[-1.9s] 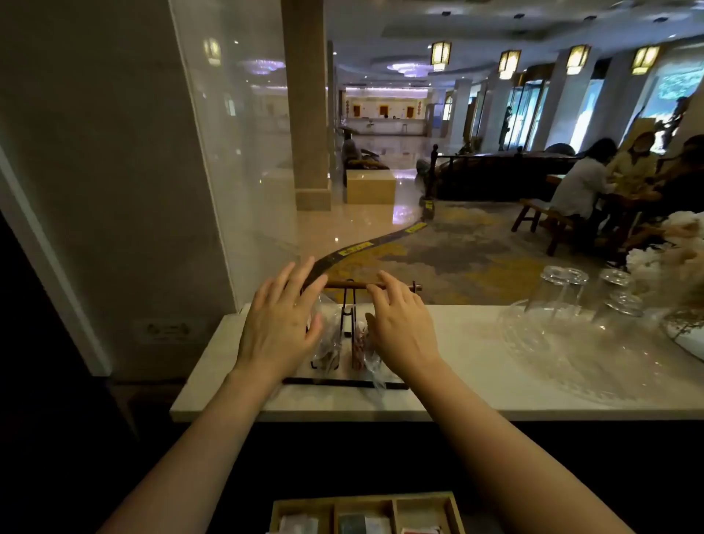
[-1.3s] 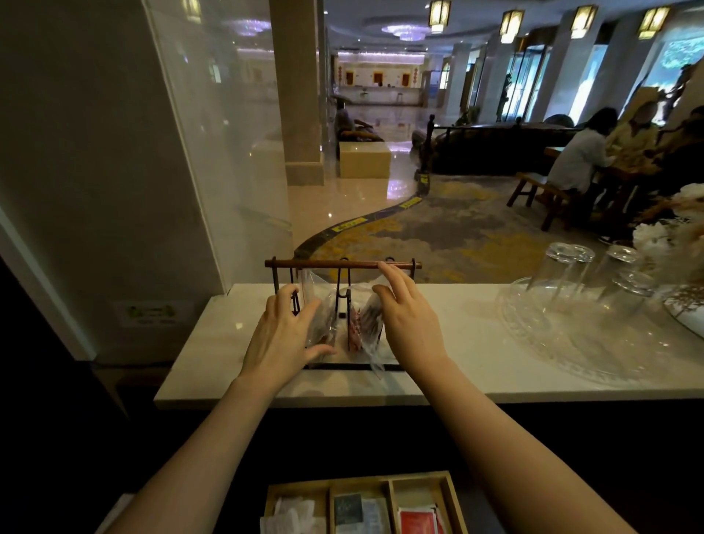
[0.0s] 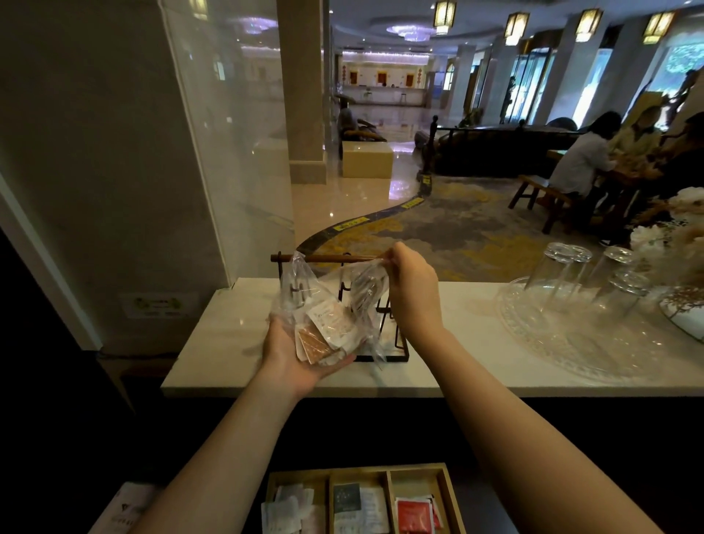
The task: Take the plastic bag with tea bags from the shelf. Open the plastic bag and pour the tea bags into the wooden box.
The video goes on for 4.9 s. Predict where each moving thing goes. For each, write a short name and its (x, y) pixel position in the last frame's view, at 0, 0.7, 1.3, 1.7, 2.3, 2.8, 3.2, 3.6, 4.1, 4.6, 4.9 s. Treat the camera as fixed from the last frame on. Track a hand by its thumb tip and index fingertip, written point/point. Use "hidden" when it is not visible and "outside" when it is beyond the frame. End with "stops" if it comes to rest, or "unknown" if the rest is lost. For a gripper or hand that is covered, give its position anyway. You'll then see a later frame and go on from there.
clear zip bag for red tea bags: (360, 327) (360, 327) (360, 327) (354, 335) (364, 309) (325, 354) (317, 389) (307, 485) outside outside outside
clear zip bag for gray-green tea bags: (368, 292) (325, 315) (290, 342) (296, 344) (296, 354) (283, 335) (272, 378) (263, 481) outside outside outside
clear zip bag for white and brown tea bags: (318, 322) (315, 352) (279, 320) (284, 322) (280, 327) (308, 396) (298, 446) outside outside outside outside
left hand: (290, 299)/(334, 302) (276, 303)/(335, 301) (307, 331)/(310, 334) (306, 335)/(311, 339) (308, 341)/(315, 352) (270, 343)/(329, 351) (320, 394)/(330, 388) (307, 499)/(319, 500) outside outside outside
right hand: (391, 265)/(387, 268) (358, 283)/(347, 287) (382, 302)/(377, 289) (357, 346)/(357, 301) (390, 280)/(372, 276) (361, 326)/(336, 332) (313, 382)/(316, 356) (307, 486)/(306, 457) outside outside outside

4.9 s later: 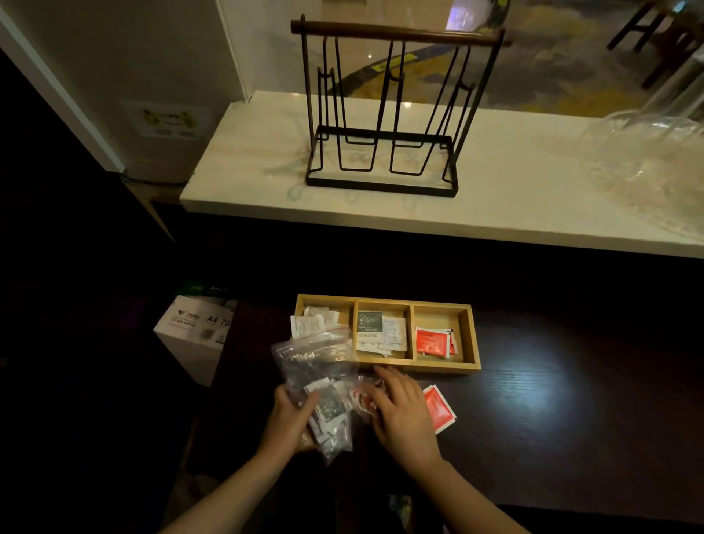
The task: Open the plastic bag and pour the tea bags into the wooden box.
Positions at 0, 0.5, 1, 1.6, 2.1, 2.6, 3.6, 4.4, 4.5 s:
clear zip bag for red tea bags: (364, 397) (378, 398) (412, 386) (403, 399) (397, 409) (392, 413) (390, 411) (397, 412) (396, 405)
clear zip bag for gray-green tea bags: (320, 391) (348, 393) (377, 422) stops
clear zip bag for white and brown tea bags: (311, 418) (328, 427) (349, 443) stops
left hand: (319, 395)/(300, 387) (343, 386)/(278, 347) (407, 392)/(396, 338) (379, 372)/(385, 376) (384, 373)/(388, 378) (382, 371)/(381, 378) (375, 372)/(372, 380) (376, 360)/(376, 370) (378, 347)/(376, 369)
right hand: (368, 419)/(365, 387) (376, 412)/(376, 380) (415, 382)/(408, 363) (421, 382)/(408, 389) (385, 376)/(388, 368) (385, 379)/(375, 368) (384, 378)/(383, 380) (375, 376)/(378, 345) (381, 370)/(380, 359)

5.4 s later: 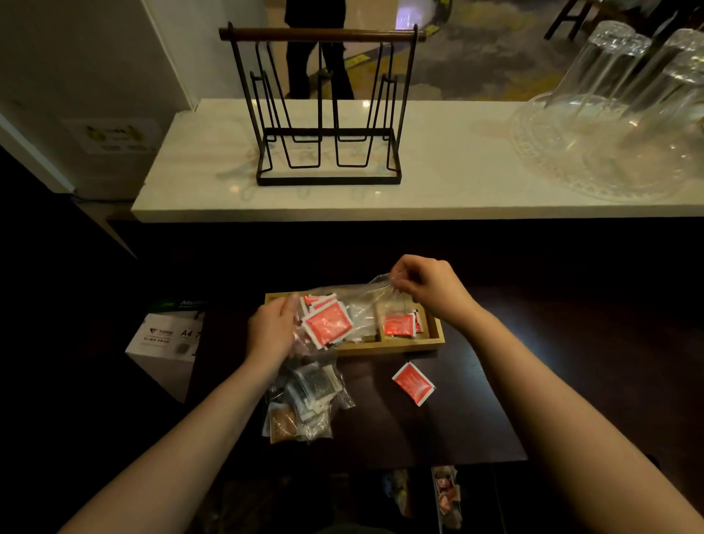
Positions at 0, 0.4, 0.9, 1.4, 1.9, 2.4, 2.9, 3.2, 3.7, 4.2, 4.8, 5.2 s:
clear zip bag for red tea bags: (343, 316) (367, 306) (385, 296) (399, 289) (396, 285) (392, 278) (379, 299) (442, 281) (473, 329) stops
clear zip bag for gray-green tea bags: (311, 385) (311, 385) (311, 385) (311, 385) (311, 385) (311, 385) (311, 385) (311, 385) (326, 366) (331, 366) (337, 375) (344, 380)
left hand: (295, 295)/(304, 315) (326, 269)/(310, 300) (354, 259)/(339, 283) (364, 253)/(353, 273) (360, 256)/(345, 275) (332, 255)/(333, 260) (314, 266)/(318, 270) (305, 313)/(299, 305) (291, 334)/(289, 333) (307, 337)/(306, 347) (334, 351)/(332, 355) (341, 338)/(341, 343)
right hand: (395, 281)/(391, 281) (411, 294)/(408, 292) (423, 295)/(421, 292) (430, 297)/(427, 286) (425, 299)/(424, 287) (435, 279)/(430, 269) (424, 289)/(426, 297) (483, 308)/(482, 315) (500, 360)/(515, 359) (452, 323)/(460, 311) (336, 340)/(336, 342) (340, 339)/(339, 342)

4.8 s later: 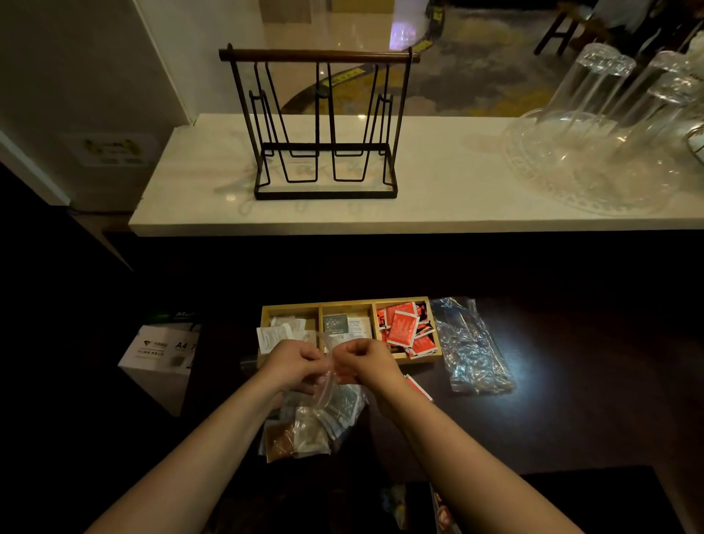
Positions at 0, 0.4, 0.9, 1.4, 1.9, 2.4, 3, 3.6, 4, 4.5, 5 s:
clear zip bag for gray-green tea bags: (336, 394) (342, 399) (339, 396) (345, 402) (346, 402) (346, 390) (344, 370) (345, 379) (330, 322) (300, 310) (306, 311)
left hand: (331, 365)/(329, 369) (339, 352)/(339, 357) (332, 354)/(337, 358) (344, 352)/(341, 363) (343, 351)/(342, 362) (337, 348)/(336, 358) (310, 348)/(313, 345) (319, 324)/(323, 344) (295, 335)/(318, 346) (246, 294)/(256, 315) (262, 286)/(260, 314)
right hand: (334, 354)/(333, 355) (338, 353)/(336, 356) (335, 355)/(335, 350) (341, 364)/(336, 360) (334, 364)/(337, 353) (347, 359)/(341, 360) (383, 329)/(379, 329) (335, 344)/(331, 335) (327, 288)/(343, 285) (361, 297)/(358, 294) (370, 308)/(362, 304)

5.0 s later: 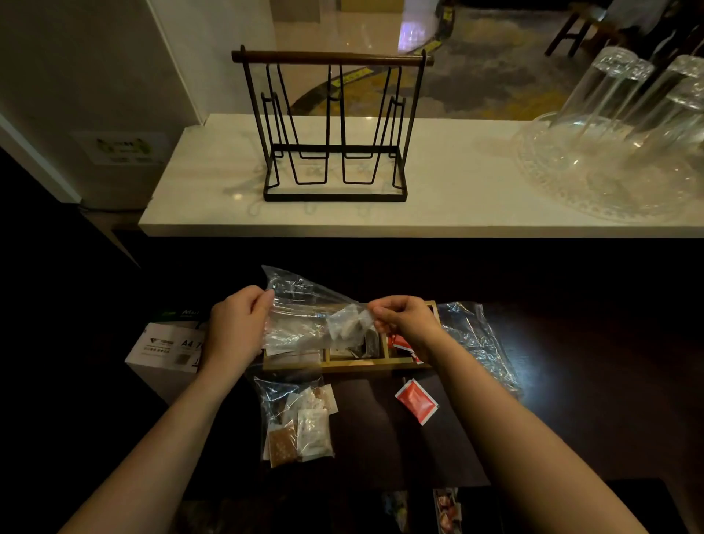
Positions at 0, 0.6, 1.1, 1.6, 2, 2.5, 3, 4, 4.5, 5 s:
clear zip bag for gray-green tea bags: (315, 315) (330, 298) (374, 326) (479, 328) (483, 344) stops
clear zip bag for white and brown tea bags: (296, 411) (296, 411) (296, 411) (296, 411) (296, 411) (307, 406) (293, 392) (318, 401) (328, 399) (338, 400)
left hand: (270, 288)/(268, 317) (290, 273)/(287, 291) (307, 299)/(316, 302) (302, 339)/(294, 342) (287, 356)/(284, 342) (286, 356)/(282, 358) (306, 370)/(307, 373) (340, 358)/(341, 371) stops
right hand: (377, 312)/(369, 308) (390, 307)/(381, 302) (416, 320)/(414, 326) (511, 359)/(510, 362) (520, 382)/(529, 384) (507, 333)/(514, 326) (326, 362)/(328, 358) (320, 370)/(327, 338) (332, 376)/(328, 342) (342, 358)/(337, 355)

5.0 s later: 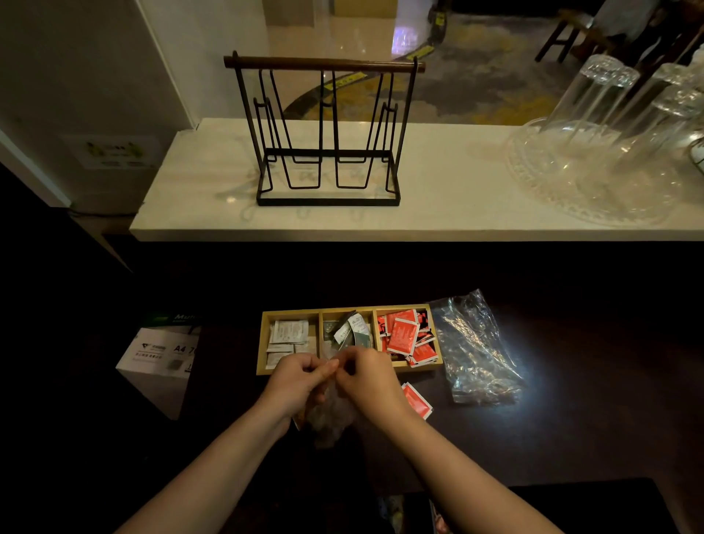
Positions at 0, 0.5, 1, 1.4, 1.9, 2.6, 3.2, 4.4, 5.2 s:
clear zip bag for white and brown tea bags: (329, 410) (332, 407) (333, 401) (333, 395) (328, 402) (297, 344) (248, 348) (272, 326) (284, 292)
left hand: (336, 362)/(335, 374) (329, 366)/(325, 376) (318, 368)/(314, 381) (307, 363)/(307, 361) (313, 340)/(313, 364) (256, 344)/(276, 349) (181, 328)/(199, 344) (244, 263)/(242, 282) (227, 250)/(236, 263)
right hand: (336, 362)/(331, 360) (337, 378)/(330, 368) (356, 362)/(353, 367) (374, 342)/(373, 343) (318, 359)/(318, 352) (328, 282)/(329, 287) (313, 325)/(312, 324) (319, 331)/(315, 320) (350, 292)/(337, 303)

